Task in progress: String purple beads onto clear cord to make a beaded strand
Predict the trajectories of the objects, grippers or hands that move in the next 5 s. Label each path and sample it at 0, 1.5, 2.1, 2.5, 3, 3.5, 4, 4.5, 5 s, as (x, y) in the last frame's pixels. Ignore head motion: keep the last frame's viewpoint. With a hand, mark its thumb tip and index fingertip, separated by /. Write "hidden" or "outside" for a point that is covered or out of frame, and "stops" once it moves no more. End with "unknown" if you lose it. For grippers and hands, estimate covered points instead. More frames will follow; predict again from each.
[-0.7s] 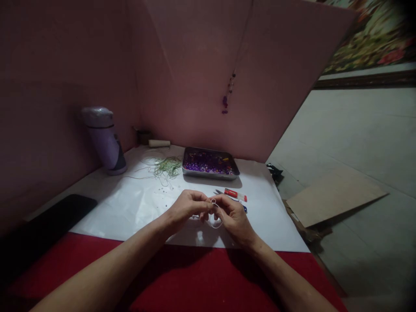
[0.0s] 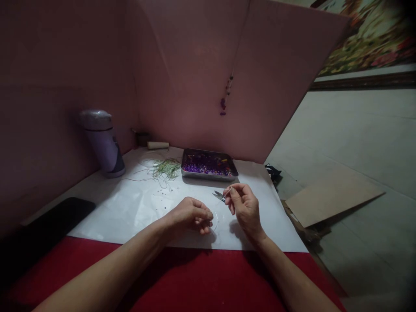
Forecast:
clear cord with beads: (211, 222) (197, 216) (212, 209) (210, 223) (209, 214) (211, 209) stops
left hand: (216, 217)/(213, 222) (206, 193)/(203, 199) (213, 203)/(209, 208) (215, 218)/(211, 222) (211, 204)/(209, 208) (211, 202)/(209, 207) (212, 204)/(210, 209) (212, 197)/(214, 209) (214, 203)/(209, 212)
right hand: (230, 189)/(230, 190) (201, 223)/(207, 232) (214, 200)/(215, 206) (218, 197)/(220, 206) (224, 196)/(221, 192) (213, 201)/(211, 193) (212, 204)/(215, 207) (216, 202)/(220, 206) (214, 206)/(217, 211)

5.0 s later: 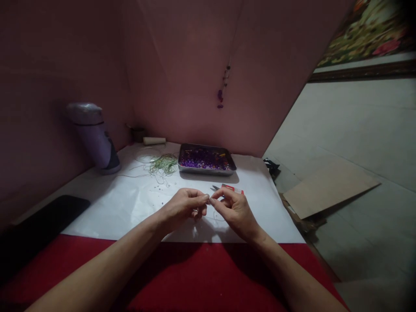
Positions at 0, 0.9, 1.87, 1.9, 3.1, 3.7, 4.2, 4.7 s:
left hand: (211, 197)/(206, 207) (212, 203)/(208, 209) (213, 200)/(211, 207) (213, 201)/(211, 208) (212, 198)/(206, 209) (212, 199)/(211, 206) (209, 199)/(211, 195) (213, 202)/(210, 210)

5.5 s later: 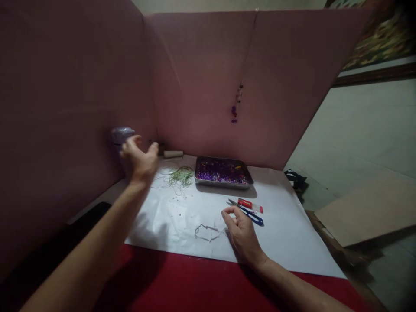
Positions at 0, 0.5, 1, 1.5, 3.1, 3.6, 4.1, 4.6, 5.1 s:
purple thermos bottle: (125, 159) (125, 159) (125, 159) (130, 158) hidden hidden (148, 162) (130, 160) (130, 162)
purple thermos lid: (122, 134) (121, 132) (162, 186) (159, 188) stops
left hand: (158, 148)/(141, 141) (135, 134)/(106, 125) (161, 192)/(169, 181) (144, 158)/(125, 153) unknown

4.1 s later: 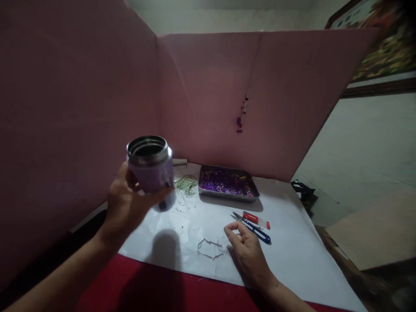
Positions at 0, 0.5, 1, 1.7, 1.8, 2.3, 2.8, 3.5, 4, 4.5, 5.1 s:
purple thermos bottle: (153, 172) (136, 167) (136, 170) stops
purple thermos lid: (162, 196) (162, 196) (162, 196) (122, 138) (122, 134) (131, 143) stops
clear cord with beads: (212, 249) (212, 248) (212, 249) (212, 249) (212, 249) (212, 249) (227, 237) (229, 242) (228, 239) (223, 234) (215, 241)
left hand: (160, 183)/(144, 165) (149, 167)/(131, 159) (157, 179)/(137, 171) (139, 149)/(120, 126) (137, 149)/(121, 125) (137, 143)/(138, 135) (226, 231)/(230, 222) (234, 232)/(227, 240) (234, 230)/(227, 241) (226, 220)/(220, 227) (215, 216)/(211, 221)
right hand: (226, 228)/(228, 235) (226, 228)/(227, 236) (226, 228)/(227, 236) (226, 230)/(228, 238) (226, 229)/(228, 238) (226, 229)/(228, 237) (231, 228)/(231, 232) (231, 227)/(232, 232) (232, 227)/(231, 232) (232, 228)/(232, 230) (236, 239)/(231, 241)

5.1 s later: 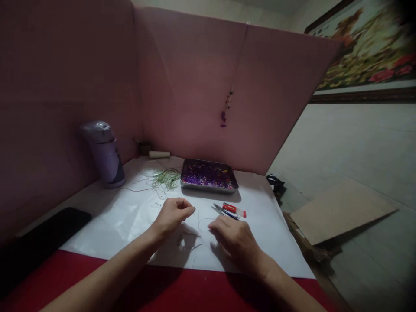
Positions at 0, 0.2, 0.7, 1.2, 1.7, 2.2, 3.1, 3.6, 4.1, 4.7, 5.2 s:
clear cord with beads: (194, 233) (193, 235) (207, 233) (209, 228) (202, 229) (214, 241) (197, 220) (197, 235) (200, 235) (199, 239) (205, 240)
left hand: (195, 209)/(191, 214) (191, 221)/(191, 225) (209, 227)/(206, 231) (209, 227)/(209, 229) (206, 216)/(201, 221) (214, 242)/(210, 241) (198, 208)/(199, 209) (201, 215)/(196, 221) (199, 219)/(195, 224) (197, 220)/(197, 227) (203, 224)/(204, 231)
right hand: (214, 230)/(210, 232) (220, 224)/(215, 229) (211, 218)/(212, 227) (208, 226)/(209, 233) (214, 220)/(210, 223) (216, 220)/(214, 228) (194, 243)/(194, 251) (215, 236)/(212, 251) (215, 229)/(210, 237) (208, 231)/(203, 243) (208, 226)/(210, 231)

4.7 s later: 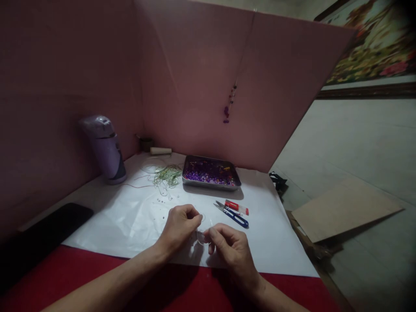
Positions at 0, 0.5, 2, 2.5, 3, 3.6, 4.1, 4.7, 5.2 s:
clear cord with beads: (202, 236) (208, 238) (212, 231) (211, 230) (203, 227) (206, 230) (209, 243) (206, 242) (209, 230)
left hand: (200, 217)/(199, 224) (205, 221)/(206, 228) (213, 226)/(207, 232) (213, 221)/(208, 229) (208, 210)/(205, 220) (212, 218)/(207, 227) (217, 234)/(210, 242) (214, 219)/(208, 227) (209, 214)/(207, 222)
right hand: (211, 228)/(206, 241) (211, 224)/(213, 228) (240, 202)/(236, 202) (229, 205)/(227, 202) (202, 235)/(207, 247) (222, 220)/(216, 217) (218, 218)/(221, 230) (210, 223)/(212, 231) (219, 217)/(215, 224)

